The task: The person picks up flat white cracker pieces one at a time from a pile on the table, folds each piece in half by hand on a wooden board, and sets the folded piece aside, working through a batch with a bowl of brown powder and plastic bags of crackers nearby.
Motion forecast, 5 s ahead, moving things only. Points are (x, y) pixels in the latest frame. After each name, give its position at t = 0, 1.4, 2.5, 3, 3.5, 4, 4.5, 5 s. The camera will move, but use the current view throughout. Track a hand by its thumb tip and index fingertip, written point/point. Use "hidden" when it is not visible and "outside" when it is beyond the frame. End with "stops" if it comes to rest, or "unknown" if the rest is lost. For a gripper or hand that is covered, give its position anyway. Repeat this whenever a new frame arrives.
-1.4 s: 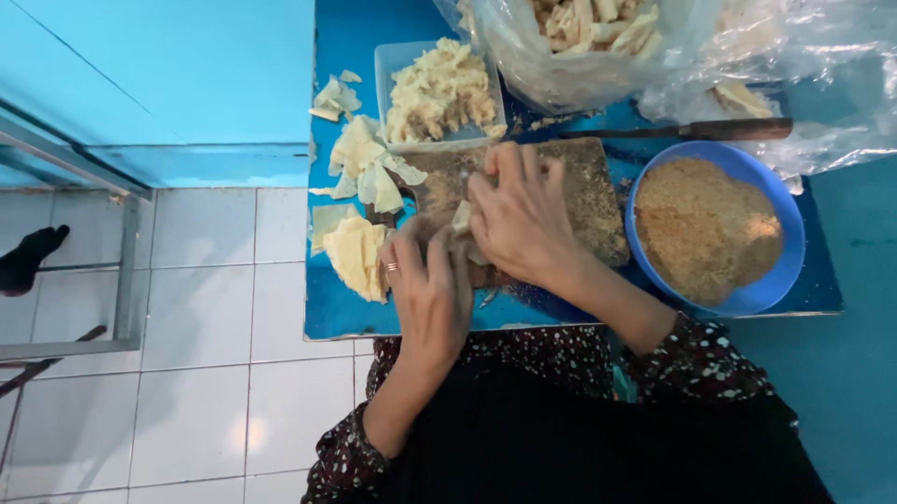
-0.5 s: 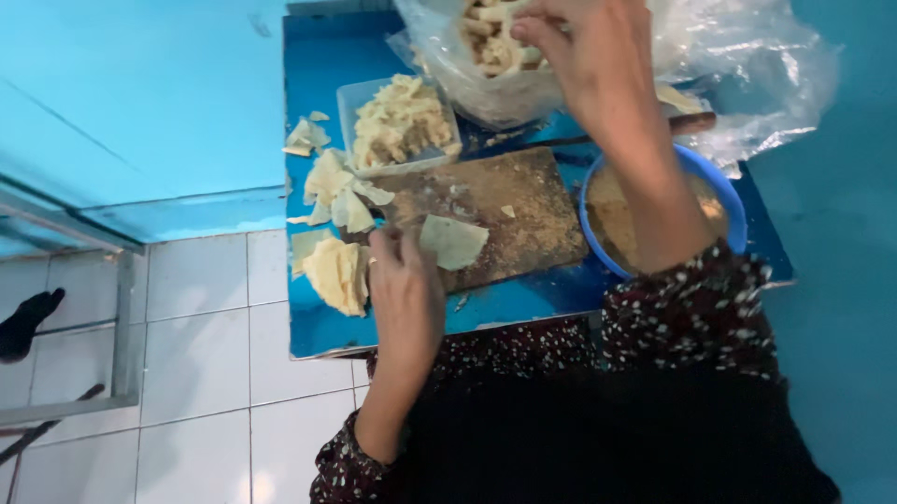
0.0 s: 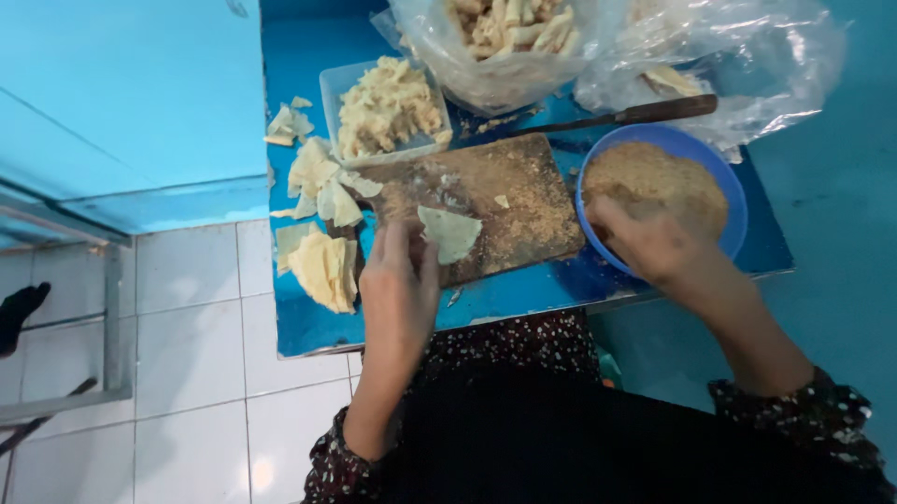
thin pale pastry wrapper: (450, 232) (438, 230) (439, 237) (436, 232) (430, 230) (428, 229) hidden hidden
stack of triangular pastry wrappers: (325, 270) (325, 270) (325, 270) (325, 270) (325, 270) (325, 270) (330, 271) (343, 227)
left hand: (428, 241)/(417, 233) (436, 255)/(435, 243) (429, 263)/(428, 252) (429, 244)/(419, 229) (413, 255)/(419, 224) (294, 271)/(276, 248) (301, 269)/(293, 253) (280, 277)/(265, 249)
right hand: (610, 239)/(600, 220) (467, 241)/(462, 221) (453, 257)/(458, 245) (451, 250)/(452, 233) (441, 232)/(445, 219) (435, 231)/(446, 210) (408, 137)/(398, 101) (353, 212)/(335, 193)

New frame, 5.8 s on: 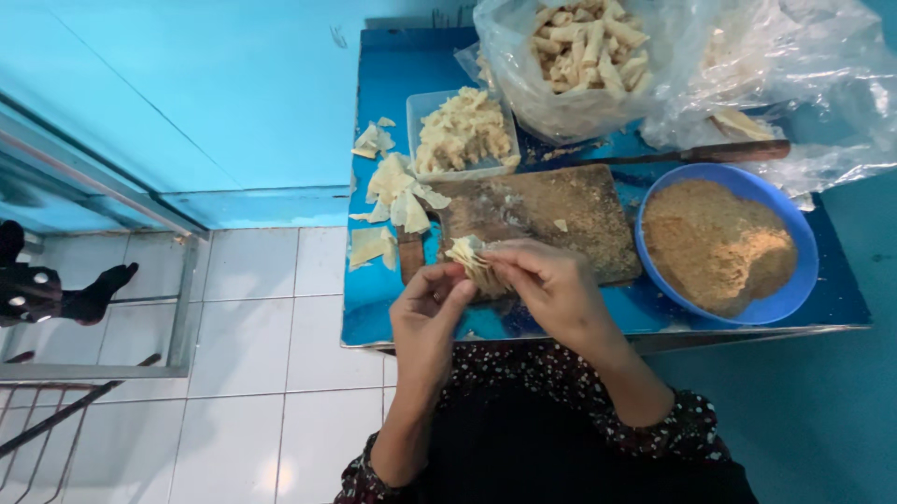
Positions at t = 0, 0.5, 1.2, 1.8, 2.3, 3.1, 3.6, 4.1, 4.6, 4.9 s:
stack of triangular pastry wrappers: (476, 265) (467, 279) (384, 282) stops
cream triangular pastry wrapper: hidden hidden hidden hidden hidden (527, 251) (490, 218) stops
thin triangular pastry wrapper: hidden hidden hidden hidden hidden hidden hidden (515, 263) (486, 232) (486, 236)
speckled white pastry wrapper: hidden (531, 245) (498, 256) (505, 282) (491, 281) (465, 290) (440, 283) (479, 282) (414, 275) (457, 274)
left hand: (469, 283)/(461, 269) (445, 281)/(437, 273) (490, 282)/(489, 271) (492, 288)/(490, 282) (482, 285)/(483, 278) (447, 293)/(439, 285) (422, 296)/(418, 295) (462, 290)/(463, 292) (398, 287)/(392, 286) (455, 292)/(443, 297)
right hand: (497, 265)/(487, 249) (565, 241)/(558, 231) (509, 282)/(520, 275) (526, 278)/(536, 260) (521, 307)/(527, 269) (545, 248)/(546, 215) (526, 246)/(520, 211) (540, 261)/(534, 257) (505, 259)/(498, 247) (528, 241)/(521, 217)

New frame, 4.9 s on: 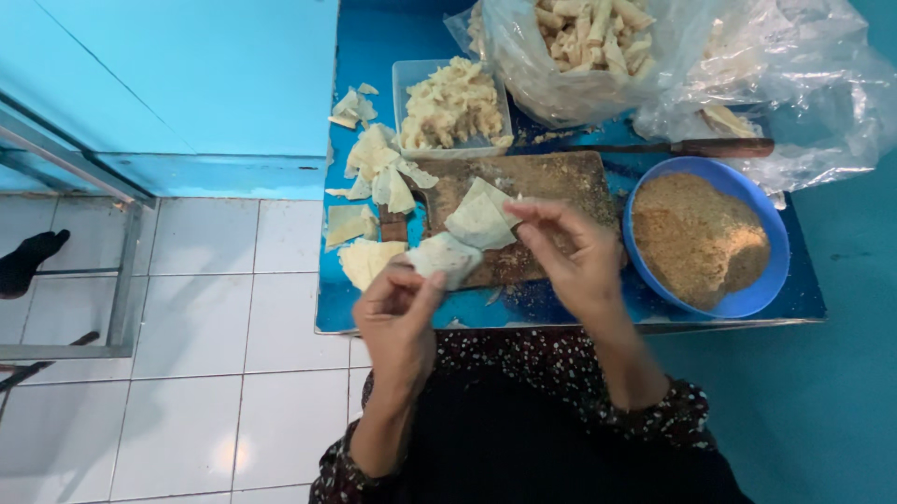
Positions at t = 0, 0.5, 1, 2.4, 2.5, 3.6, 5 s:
thin triangular pastry wrapper: (478, 221) (478, 221) (478, 221) (477, 209) (476, 211) (504, 221) (489, 228)
speckled white pastry wrapper: (444, 259) (500, 262) (473, 286) stops
left hand: (440, 278)/(427, 282) (470, 261)/(446, 242) (479, 272)/(461, 258) (452, 233)/(449, 205) (443, 230)/(441, 203) (480, 235)/(478, 238) (480, 234)/(502, 157)
right hand: (520, 227)/(514, 202) (517, 260)/(524, 212) (529, 287)/(535, 269) (499, 218)/(494, 195) (492, 214)/(489, 195) (532, 200)/(521, 175) (505, 235)/(510, 170)

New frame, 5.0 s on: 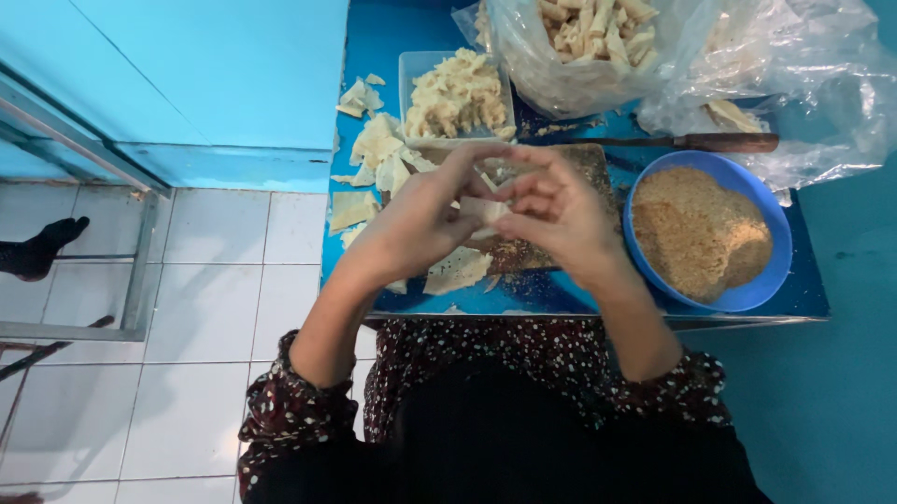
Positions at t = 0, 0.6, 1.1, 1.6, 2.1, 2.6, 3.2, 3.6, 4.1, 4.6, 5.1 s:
speckled white pastry wrapper: (457, 270) (457, 270) (449, 267) (497, 231) (478, 221) (489, 227) stops
left hand: (479, 220)/(502, 144) (477, 209)/(493, 134) (457, 200)/(451, 163) (458, 256)/(453, 212) (418, 215)/(409, 194) (490, 253)/(482, 224) (501, 259)/(483, 228) (496, 256)/(483, 228) stops
right hand: (504, 222)/(510, 159) (506, 226)/(509, 187) (471, 275)/(471, 252) (519, 226)/(510, 215) (507, 225)/(499, 211) (501, 158)/(487, 131) (481, 144)/(480, 139) (495, 141)/(498, 133) (504, 189)/(480, 178) (520, 197)/(478, 159) (497, 147)/(495, 136)

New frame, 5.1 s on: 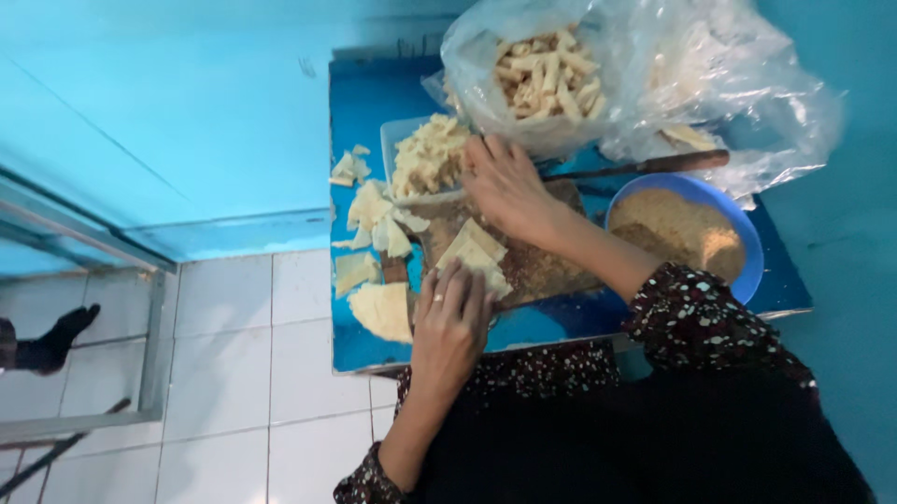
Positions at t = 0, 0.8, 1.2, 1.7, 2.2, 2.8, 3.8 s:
left hand: (489, 296)/(476, 274) (500, 299)/(478, 276) (471, 300)/(468, 268) (446, 301)/(436, 287) (452, 303)/(447, 301) (456, 300)/(451, 298) (454, 309)/(461, 288)
right hand: (478, 194)/(475, 185) (568, 226)/(536, 210) (547, 226)/(529, 203) (643, 278)/(627, 259) (598, 262)/(615, 248) (536, 293)/(515, 274) (499, 300)/(488, 284)

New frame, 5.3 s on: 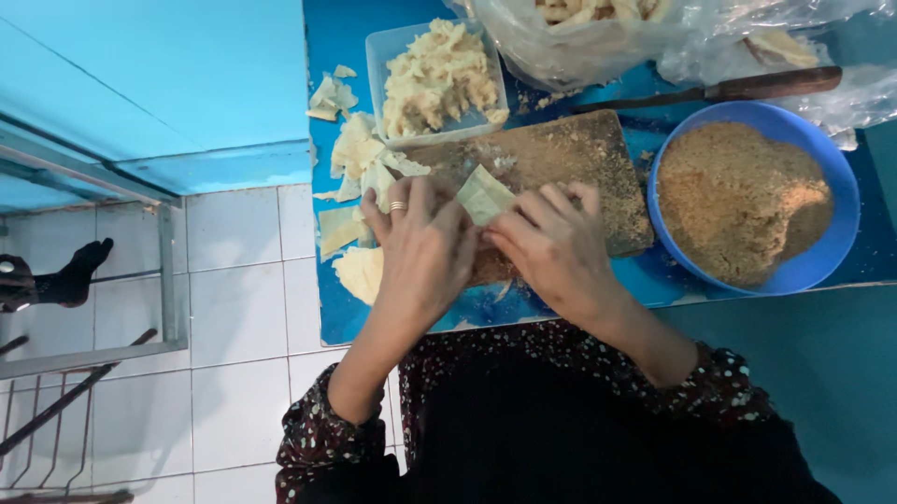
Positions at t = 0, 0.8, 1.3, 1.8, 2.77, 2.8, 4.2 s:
thin triangular pastry wrapper: (481, 199) (481, 199) (481, 199) (481, 199) (481, 199) (481, 199) (481, 223)
speckled white pastry wrapper: (478, 225) (486, 233) (484, 222) (487, 197) hidden hidden hidden
left hand: (473, 230)/(460, 223) (475, 258)/(474, 242) (470, 235)/(472, 223) (465, 237)/(438, 233) (443, 238)/(431, 235) (443, 238)/(433, 235) (462, 231)/(459, 216)
right hand: (491, 241)/(498, 229) (502, 237)/(503, 226) (498, 233)/(497, 213) (474, 187)/(497, 160) (698, 231)/(695, 210) (694, 240)/(688, 221) (531, 239)/(523, 224)

